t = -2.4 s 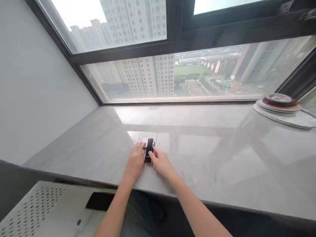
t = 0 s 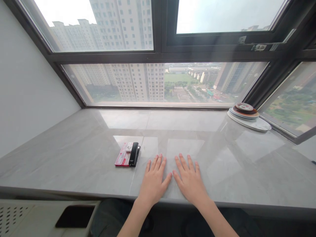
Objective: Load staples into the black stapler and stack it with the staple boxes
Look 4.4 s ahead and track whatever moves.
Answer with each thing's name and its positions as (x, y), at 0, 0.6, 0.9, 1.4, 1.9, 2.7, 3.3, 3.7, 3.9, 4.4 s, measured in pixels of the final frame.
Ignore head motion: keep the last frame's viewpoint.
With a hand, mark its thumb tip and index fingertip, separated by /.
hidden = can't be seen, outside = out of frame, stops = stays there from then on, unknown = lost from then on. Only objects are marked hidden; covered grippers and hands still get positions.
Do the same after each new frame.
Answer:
black stapler: (134, 154) (134, 154) (134, 154) (134, 154) (134, 154) (134, 154) (134, 154) (134, 154) (133, 154) (166, 156)

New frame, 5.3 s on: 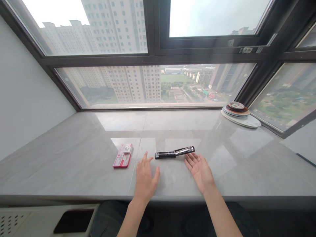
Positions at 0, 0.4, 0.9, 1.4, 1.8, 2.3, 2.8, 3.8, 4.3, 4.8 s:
black stapler: (175, 153) (175, 153) (175, 153) (175, 153) (175, 153) (175, 153) (179, 159) stops
pink staple box: (125, 161) (149, 170) (173, 172) (164, 173) (173, 172) (172, 176) stops
left hand: (154, 167)/(152, 156) (146, 174)/(150, 168) (167, 178)/(168, 168) (167, 179)/(168, 164) (166, 174)/(165, 163) (157, 160)/(156, 153) (165, 166)/(164, 161) (164, 163)/(167, 163) (166, 164)/(167, 161) (165, 165)/(168, 163)
right hand: (200, 155)/(192, 153) (175, 174)/(174, 174) (181, 168)/(186, 175) (170, 171)/(172, 174) (183, 172)/(182, 169) (171, 176)/(169, 172) (167, 160)/(166, 161) (172, 159)/(172, 163) stops

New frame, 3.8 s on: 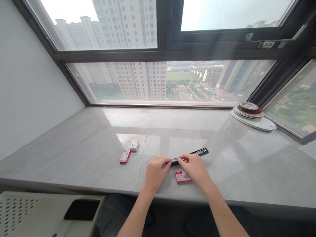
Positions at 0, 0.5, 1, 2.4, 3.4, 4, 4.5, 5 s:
black stapler: (188, 157) (188, 157) (187, 158) (180, 159) (181, 162) stops
pink staple box: (183, 176) (183, 176) (183, 176) (183, 176) (176, 168) (177, 172) stops
pink staple box: (125, 156) (125, 156) (125, 156) (125, 156) (125, 156) (128, 158) (172, 165) (182, 170)
left hand: (171, 161)/(174, 162) (173, 163)/(174, 160) (172, 164)/(175, 162) (175, 166)/(175, 160) (177, 178)/(177, 157) (130, 159)/(127, 151) (170, 174)/(171, 159) (152, 147)/(155, 140)
right hand: (179, 158)/(179, 162) (177, 157)/(177, 161) (178, 158)/(179, 162) (182, 160)/(183, 157) (183, 162)/(182, 161) (182, 163)/(184, 157) (182, 163)/(183, 157) (183, 163)/(182, 161)

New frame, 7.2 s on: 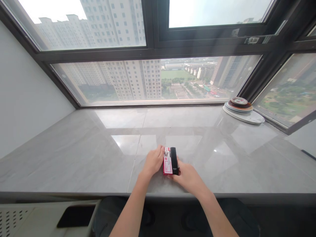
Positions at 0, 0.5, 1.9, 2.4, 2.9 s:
black stapler: (174, 161) (174, 161) (189, 155) (228, 147) (228, 148)
pink staple box: (168, 165) (168, 166) (185, 161) (226, 153) (225, 152)
small white patterned box: (167, 153) (166, 152) (179, 147) (214, 140) (214, 141)
left hand: (165, 149)/(166, 152) (166, 151)/(165, 149) (182, 154)/(180, 155) (224, 153)/(220, 146) unknown
right hand: (172, 175)/(170, 160) (169, 177)/(169, 159) (188, 169)/(185, 158) unknown

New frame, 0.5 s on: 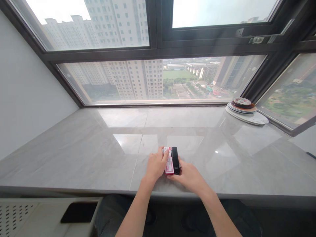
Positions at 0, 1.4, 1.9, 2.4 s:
black stapler: (176, 161) (191, 155) (230, 148) (230, 149)
pink staple box: (169, 165) (187, 161) (228, 154) (227, 153)
small white patterned box: (168, 151) (181, 147) (216, 141) (216, 141)
left hand: (168, 151)/(167, 149) (184, 154)/(182, 155) (226, 154)/(222, 146) unknown
right hand: (171, 177)/(171, 159) (189, 169)/(187, 158) unknown

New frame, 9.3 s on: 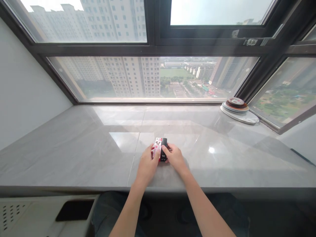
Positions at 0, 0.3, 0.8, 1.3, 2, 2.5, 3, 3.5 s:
black stapler: (164, 149) (171, 152) (175, 154) (174, 154) (173, 152) (172, 151) (177, 152) (177, 152)
pink staple box: (150, 154) (150, 154) (150, 154) (150, 154) (170, 168) (169, 166) stops
pink staple box: (157, 151) (154, 152) (137, 142) (128, 157) stops
left hand: (158, 152)/(155, 145) (157, 153)/(153, 145) (142, 145)/(140, 141) (133, 157)/(129, 152) (170, 174)/(170, 158) (165, 171)/(166, 162) (164, 172)/(165, 164) (163, 172)/(163, 161)
right hand: (165, 146)/(165, 145) (171, 148)/(170, 147) (176, 150)/(175, 148) (175, 151)/(174, 149) (176, 154)/(172, 148) (179, 141)/(177, 141) (178, 160)/(178, 168) (177, 157)/(178, 159)

